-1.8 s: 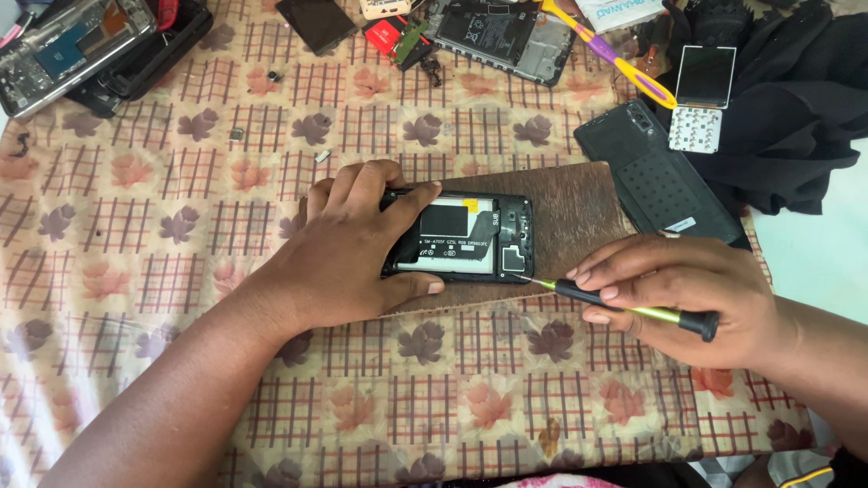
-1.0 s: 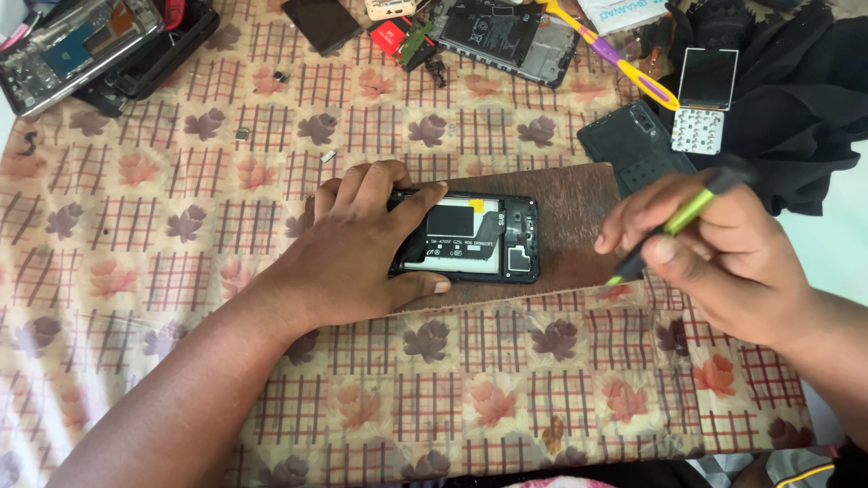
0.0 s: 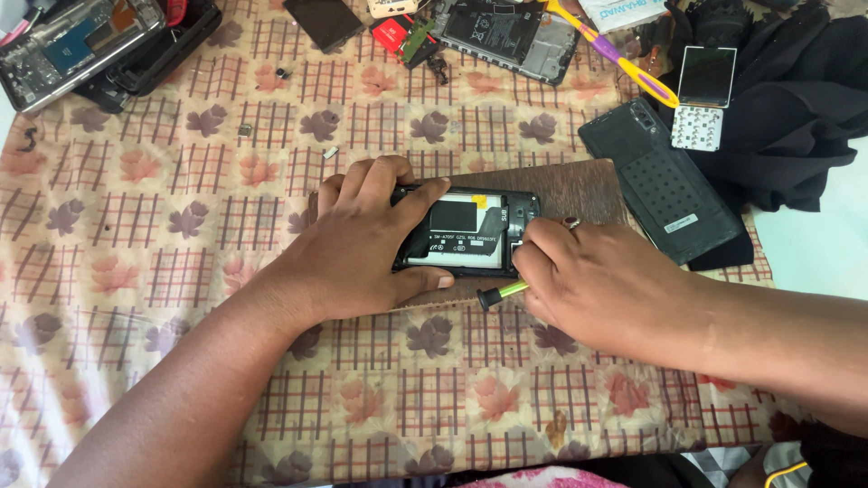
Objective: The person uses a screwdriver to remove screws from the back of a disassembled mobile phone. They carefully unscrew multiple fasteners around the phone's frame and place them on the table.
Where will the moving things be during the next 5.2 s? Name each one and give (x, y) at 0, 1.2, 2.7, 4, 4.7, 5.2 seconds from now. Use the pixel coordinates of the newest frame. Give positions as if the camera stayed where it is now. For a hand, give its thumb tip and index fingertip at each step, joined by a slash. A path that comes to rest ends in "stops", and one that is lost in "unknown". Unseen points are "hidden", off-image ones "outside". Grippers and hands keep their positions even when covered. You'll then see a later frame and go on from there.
green and black screwdriver: (525, 286) (540, 283) (577, 278) (536, 285) (500, 271) (594, 235)
right hand: (537, 294)/(543, 262) (553, 282)/(542, 260) (566, 281)/(549, 268) (537, 292)/(513, 270) (535, 279)/(536, 263) (569, 245)/(587, 231)

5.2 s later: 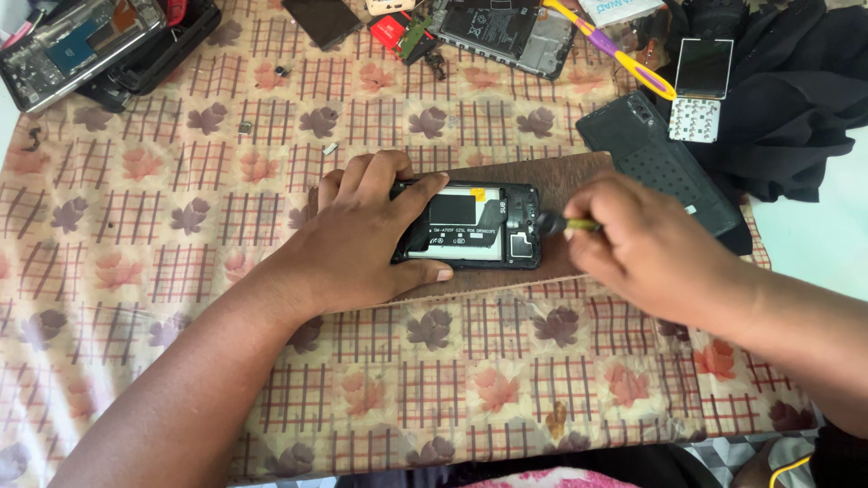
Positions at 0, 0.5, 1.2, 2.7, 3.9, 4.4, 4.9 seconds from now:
green and black screwdriver: (590, 225) (615, 227) (648, 276) (551, 304) stops
opened black smartphone with yellow tab: (452, 224) (452, 225) (445, 229) (447, 234) stops
left hand: (446, 279)/(438, 177) (445, 281)/(436, 175) (362, 277)/(387, 168) (430, 283)/(442, 251) (416, 288)/(419, 279) (422, 281)/(431, 257) (403, 229)/(378, 209)
right hand: (565, 236)/(584, 222) (581, 252)/(580, 238) (588, 291)/(581, 288) (556, 291)/(510, 272) (552, 293)/(507, 276) (551, 294)/(507, 278) (546, 304)/(506, 278)

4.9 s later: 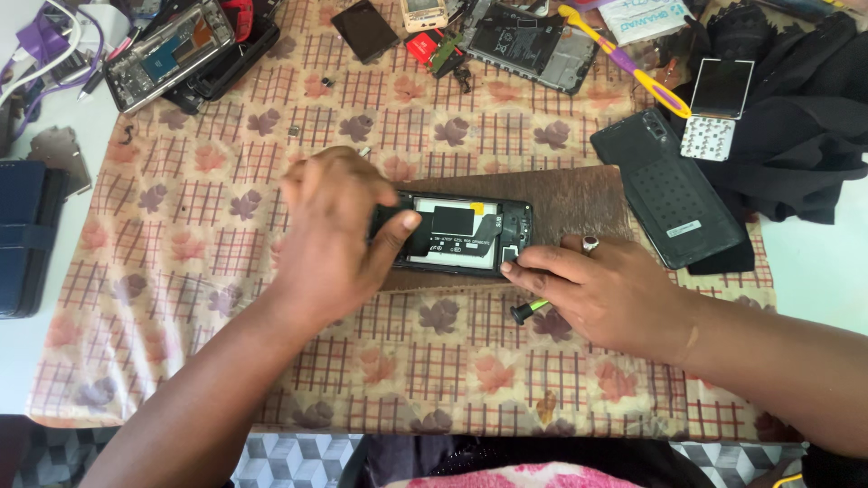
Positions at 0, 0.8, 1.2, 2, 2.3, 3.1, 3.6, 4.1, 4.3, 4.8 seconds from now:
green and black screwdriver: (547, 302) (543, 296) (558, 296) (462, 160) (474, 170) (466, 189) (459, 202) (453, 197) (457, 206) (456, 210)
opened black smartphone with yellow tab: (448, 232) (444, 228) (448, 230) (459, 222) (463, 224) (470, 235) (468, 241) stops
left hand: (411, 220)/(387, 201) (309, 199)/(304, 153) (357, 270)/(372, 193) (376, 237)/(378, 178) (378, 235)/(381, 175) (377, 229)/(386, 185) stops
right hand: (547, 299)/(507, 271) (550, 283)/(504, 260) (544, 302)/(518, 274) (460, 158)/(433, 169) (445, 203)/(439, 185) (439, 213)/(436, 203) (431, 225)/(427, 210) (424, 216)/(426, 202) (429, 228)/(427, 214) (430, 230)/(428, 216)

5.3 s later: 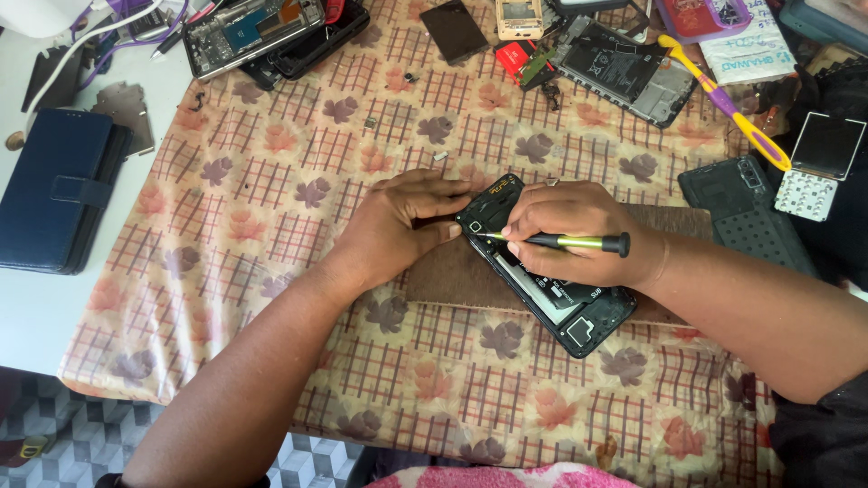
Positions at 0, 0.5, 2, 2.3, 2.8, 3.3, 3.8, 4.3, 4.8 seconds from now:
left hand: (459, 233)/(474, 198) (457, 235)/(467, 199) (447, 218)/(455, 204) (431, 207)/(449, 194) (453, 234)/(464, 228) (457, 232)/(472, 216) (421, 202)/(437, 183) (454, 218)/(454, 200) (458, 220)/(461, 209)
right hand: (519, 255)/(517, 238) (523, 255)/(521, 240) (532, 258)/(531, 251) stops

